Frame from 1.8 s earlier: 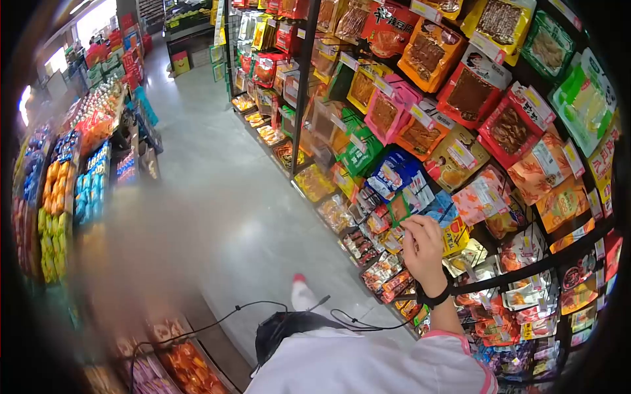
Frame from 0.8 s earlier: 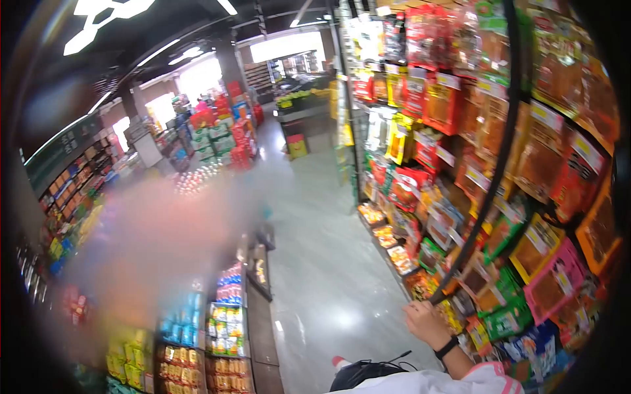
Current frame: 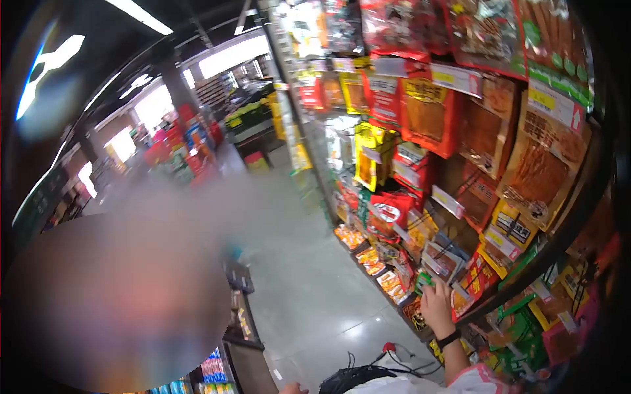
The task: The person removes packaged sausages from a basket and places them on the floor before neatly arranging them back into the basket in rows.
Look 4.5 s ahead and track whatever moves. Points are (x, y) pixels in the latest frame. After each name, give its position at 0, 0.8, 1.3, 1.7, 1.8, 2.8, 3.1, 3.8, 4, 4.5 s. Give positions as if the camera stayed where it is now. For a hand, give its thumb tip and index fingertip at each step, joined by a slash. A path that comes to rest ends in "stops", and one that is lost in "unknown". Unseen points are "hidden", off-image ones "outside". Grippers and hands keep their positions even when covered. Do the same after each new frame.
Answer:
left hand: (311, 389)/(300, 379) (343, 285)/(341, 277) (334, 284)/(335, 279) (373, 295)/(373, 296) (375, 296)/(375, 295) (365, 303)/(364, 304) (367, 304)/(366, 305) (370, 299)/(369, 295) (367, 292)/(366, 286) (366, 299)/(366, 292)
right hand: (425, 297)/(426, 288) (439, 300)/(442, 295) (399, 329)/(404, 327) (390, 306)/(392, 306) (388, 306)/(390, 305) (371, 314)/(372, 313) (378, 307)/(380, 307) (389, 302)/(391, 300) (390, 303)/(392, 300) (390, 307)/(393, 307)

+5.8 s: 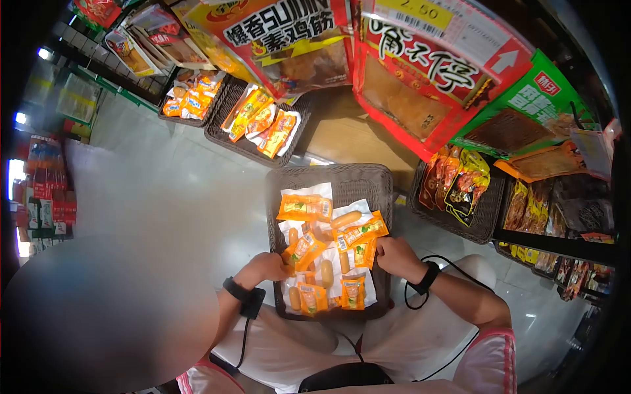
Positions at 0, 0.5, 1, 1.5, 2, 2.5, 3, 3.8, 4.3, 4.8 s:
dark brown wicker basket: (330, 243) (306, 249) (288, 239) (286, 234) stops
orange and white sausage packet: hidden hidden hidden hidden hidden hidden (252, 211) (208, 249) (203, 290) (201, 321)
orange and white sausage packet: hidden hidden hidden hidden hidden (305, 264) (282, 206) (231, 234) (219, 298) (207, 280)
left hand: (292, 273)/(281, 273) (281, 281)/(268, 287) (281, 258)/(273, 253) (281, 234)/(273, 227) (267, 233)/(262, 228) (271, 250)/(272, 248) (257, 208)/(255, 210) (205, 257)/(201, 252) (230, 317)/(221, 311) (289, 280)/(283, 275)
right hand: (379, 253)/(380, 253) (346, 240)/(343, 234) (335, 259)/(332, 258) (329, 306)/(328, 300) (345, 310)/(339, 304) (305, 275)/(303, 255) (264, 216)/(272, 202) (205, 231)/(210, 241) (212, 298)/(217, 299) (279, 233)/(291, 216)

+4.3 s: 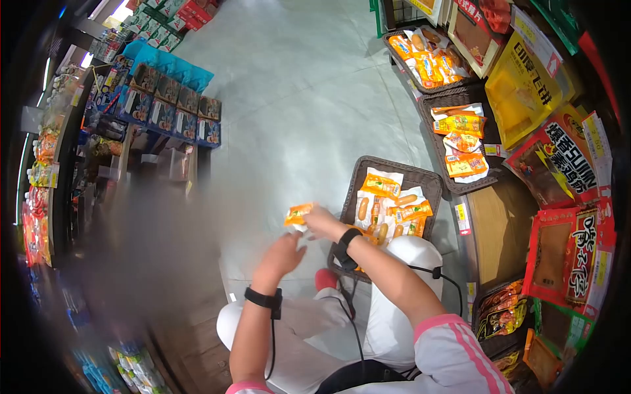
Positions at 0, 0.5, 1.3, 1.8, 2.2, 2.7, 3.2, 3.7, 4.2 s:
orange and white sausage packet: (322, 215) (280, 228) (280, 228) (280, 228) (280, 228) (280, 228) hidden hidden hidden
orange and white sausage packet: (299, 216) (300, 189) stops
orange and white sausage packet: hidden (362, 255) (359, 258) (352, 246) (318, 223) (304, 238) (284, 236) stops
orange and white sausage packet: hidden (389, 260) (371, 267) (359, 247) (336, 229) (313, 239) (299, 226) stops
orange and white sausage packet: hidden hidden hidden hidden hidden hidden (351, 240) (354, 242) (333, 246)
orange and white sausage packet: hidden hidden hidden hidden hidden hidden (382, 234) (379, 233) (369, 248)
left hand: (305, 246)/(300, 234) (357, 254)/(355, 246) (371, 259)/(368, 258) (367, 234)/(362, 227) (323, 216)/(312, 198) (307, 220)/(302, 211) (357, 252)/(358, 248) (364, 248)/(368, 243) (347, 229)/(342, 226)
right hand: (303, 217)/(302, 218) (396, 224)/(411, 219) (364, 253)/(396, 240) (360, 222)/(368, 218) (334, 224)/(340, 222) (336, 232)/(339, 230) (388, 241)/(398, 242) (370, 249)/(378, 251) (368, 227)/(375, 229)

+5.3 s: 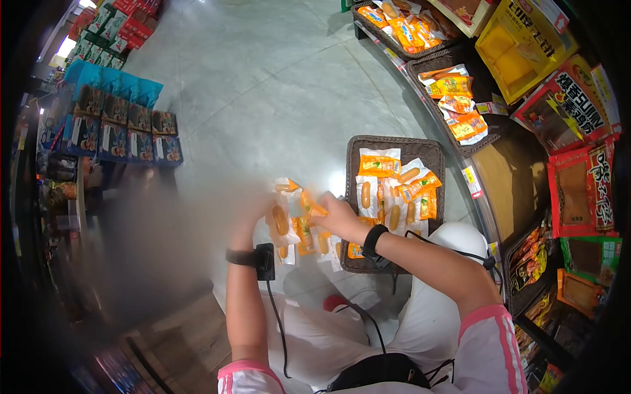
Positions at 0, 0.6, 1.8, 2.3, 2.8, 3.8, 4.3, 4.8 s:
orange and white sausage packet: (281, 222) (303, 221) (303, 221) (303, 221) (303, 221) hidden hidden hidden
orange and white sausage packet: (310, 207) (318, 226) (318, 226) hidden hidden hidden hidden hidden
orange and white sausage packet: hidden hidden (363, 241) (320, 209) (327, 234) stops
orange and white sausage packet: (366, 195) (366, 195) (366, 195) (366, 195) (366, 195) (366, 195) (361, 195) (343, 205)
left hand: (273, 198)/(267, 198) (284, 209)/(280, 204) (363, 237)/(361, 234) (332, 238)/(327, 235) (358, 252)/(355, 250) (306, 223)/(301, 222) (321, 218)/(313, 207) (345, 199)/(343, 195)
right hand: (316, 217)/(319, 207) (342, 207)/(344, 208) (399, 224)/(399, 218) (395, 219)/(400, 211) (381, 226)/(387, 225) (374, 210)/(374, 205) (369, 192)/(373, 197) (350, 193)/(345, 202)

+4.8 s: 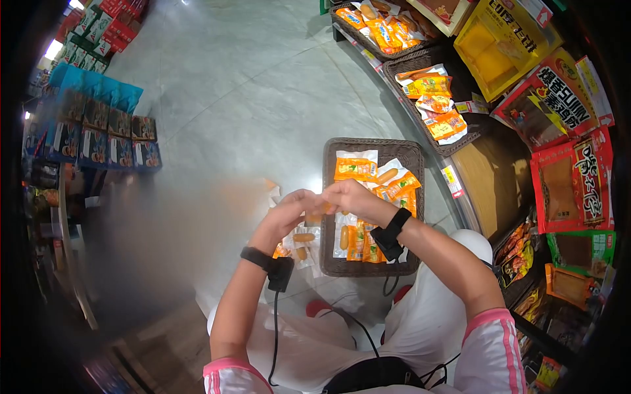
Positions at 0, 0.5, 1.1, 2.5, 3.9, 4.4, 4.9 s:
orange and white sausage packet: hidden hidden (342, 241) (309, 218) stops
left hand: (320, 203)/(319, 199) (333, 228)/(332, 226) (338, 238)/(335, 235) (316, 230)/(300, 218) (335, 237)/(331, 233) (334, 246)/(329, 240) (334, 229)/(329, 232)
right hand: (325, 196)/(320, 205) (350, 229)/(352, 229) (349, 240)/(343, 237) (354, 210)/(352, 214) (366, 242)/(364, 223) (363, 234)/(361, 220) (354, 225)/(353, 225)

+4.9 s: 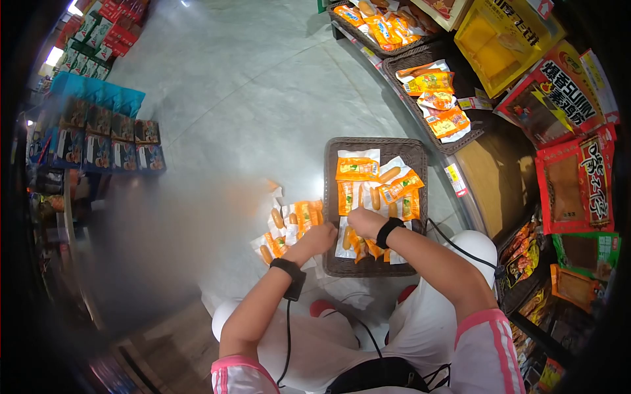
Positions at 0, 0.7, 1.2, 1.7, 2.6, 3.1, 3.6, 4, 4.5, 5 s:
bunch of orange and white sausage packets: (359, 244) (345, 216) (310, 215) (296, 230) (295, 233) (295, 233) (295, 233) (295, 233) (295, 233) hidden
orange and white sausage packet: hidden hidden (391, 221) (389, 220) (377, 229) (369, 240) (350, 221) (341, 214) (351, 218) (308, 206)
orange and white sausage packet: hidden (401, 243) (401, 243) (401, 243) (401, 243) (396, 249) (366, 233) (364, 225) (356, 230) (315, 212)
left hand: (336, 230)/(332, 232) (338, 199)/(348, 205) (321, 213)/(293, 208) (305, 228)/(292, 217) (340, 256)/(341, 251) (342, 248)/(341, 240) (360, 231)/(344, 212) (353, 222)/(337, 208) (360, 221)/(349, 209) (318, 213)/(302, 204)
right hand: (356, 226)/(355, 226) (356, 188)/(352, 193) (391, 210)/(385, 202) (395, 213)/(391, 209) (391, 225)/(386, 212) (381, 229)/(373, 225) (355, 213)/(349, 210) (357, 204)/(359, 202) (357, 198)/(360, 199) (365, 190)/(367, 191)

